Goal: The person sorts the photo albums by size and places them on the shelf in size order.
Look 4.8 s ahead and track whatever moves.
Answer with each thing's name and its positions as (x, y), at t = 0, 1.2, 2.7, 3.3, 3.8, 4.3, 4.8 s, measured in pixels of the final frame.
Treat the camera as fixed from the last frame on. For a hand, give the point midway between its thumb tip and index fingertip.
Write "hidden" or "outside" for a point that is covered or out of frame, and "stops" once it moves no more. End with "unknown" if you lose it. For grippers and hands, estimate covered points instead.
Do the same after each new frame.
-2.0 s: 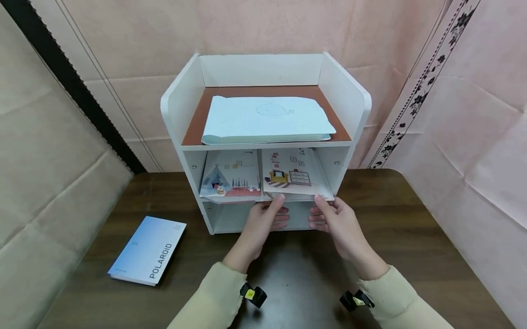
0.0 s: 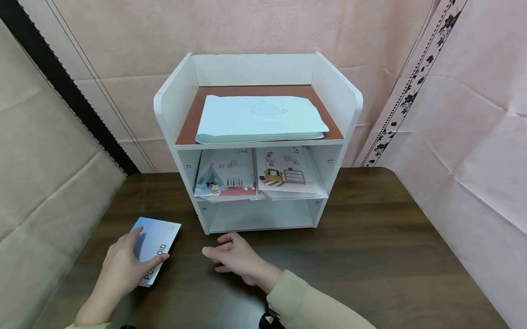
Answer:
blue Polaroid photo album: (150, 249) (160, 264) (184, 277) (222, 263) (248, 250) (255, 243) (253, 240)
left hand: (153, 240) (150, 262) (166, 272) (198, 257) (223, 251) (233, 249) (232, 247)
right hand: (210, 244) (179, 248) (201, 257) (237, 242) (264, 232) (271, 228) (265, 233)

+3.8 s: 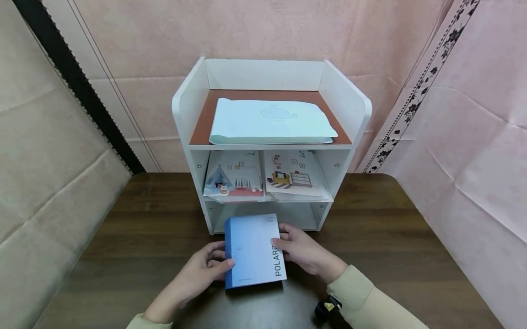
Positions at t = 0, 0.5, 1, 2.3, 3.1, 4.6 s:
blue Polaroid photo album: (254, 250) (261, 243) (260, 241) (249, 229) (241, 220) (238, 216)
left hand: (229, 251) (238, 250) (237, 247) (226, 237) (221, 235) (221, 232)
right hand: (269, 233) (276, 230) (270, 234) (256, 245) (250, 238) (249, 235)

